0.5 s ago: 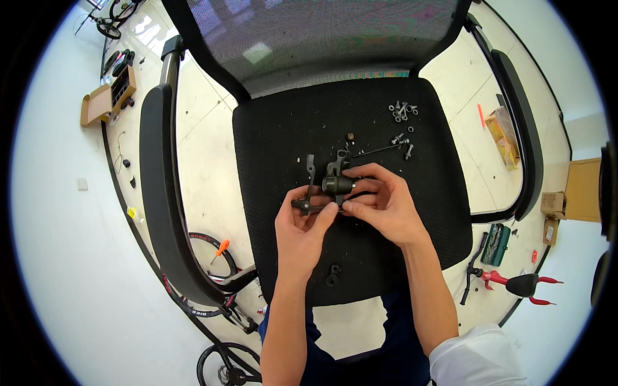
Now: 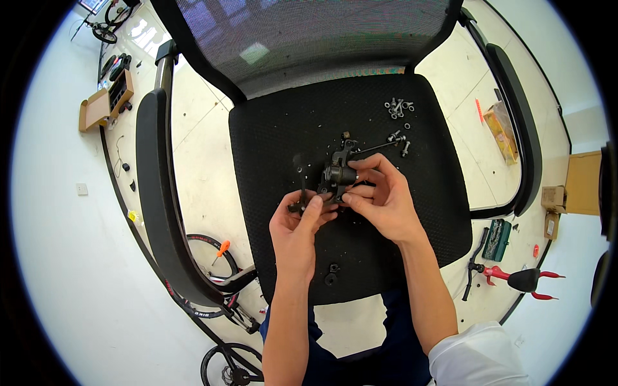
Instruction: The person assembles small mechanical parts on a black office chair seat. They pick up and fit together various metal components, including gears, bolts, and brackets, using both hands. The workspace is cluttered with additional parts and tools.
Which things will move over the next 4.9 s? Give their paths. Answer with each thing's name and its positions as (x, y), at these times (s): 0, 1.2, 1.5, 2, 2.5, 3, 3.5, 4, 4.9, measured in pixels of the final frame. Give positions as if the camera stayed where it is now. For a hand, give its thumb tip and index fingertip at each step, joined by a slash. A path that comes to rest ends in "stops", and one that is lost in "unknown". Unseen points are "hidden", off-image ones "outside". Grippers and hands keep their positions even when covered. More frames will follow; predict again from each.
black brake caliper body: (340, 175) (343, 175) (333, 180) (299, 199) (298, 194) (314, 187) (316, 186) (319, 181) (320, 181)
black angled mounting bracket: (302, 193) (311, 187) (302, 202) (277, 220) (274, 216) (294, 215) (301, 214) stops
silver bolt with washer: (406, 148) (406, 148) (406, 148) (406, 149) (399, 145) (342, 192) (327, 204) (329, 199) (337, 192)
left hand: (315, 196)/(318, 192) (339, 201)/(316, 173) (327, 201)/(306, 177) (293, 221)/(291, 212) (305, 215)/(292, 212) (318, 211)/(310, 211) (322, 210)/(315, 205) (327, 211)/(320, 209) (313, 212)/(310, 206)
right hand: (346, 200)/(350, 168) (351, 198)/(355, 170) (341, 201)/(345, 178) (407, 158)/(410, 143) (402, 152)/(402, 131) (344, 198)/(342, 183) (336, 207)/(332, 195) (338, 205)/(332, 188) (342, 201)/(337, 181)

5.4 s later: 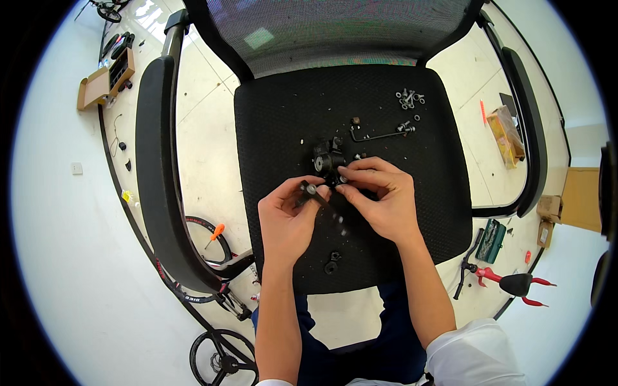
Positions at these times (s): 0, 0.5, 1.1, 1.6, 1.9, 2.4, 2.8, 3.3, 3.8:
black angled mounting bracket: (317, 198) (298, 179) (297, 171) (298, 172) (298, 170) (296, 168) (295, 167) (296, 163) (306, 165)
left hand: (324, 191)/(321, 180) (310, 180)/(310, 178) (307, 180)/(304, 180) (313, 183)/(309, 179) (320, 185)/(314, 179) (320, 186)/(315, 178) (318, 189)/(312, 179) (319, 187)/(311, 175) (329, 190)/(321, 176)
right hand: (344, 190)/(341, 170) (344, 190)/(341, 171) (343, 186)/(342, 165) (336, 192)/(333, 173) (340, 187)/(339, 168) (343, 184)/(342, 168) (341, 185)/(341, 169) (351, 177)/(343, 169) (340, 169)/(346, 172)

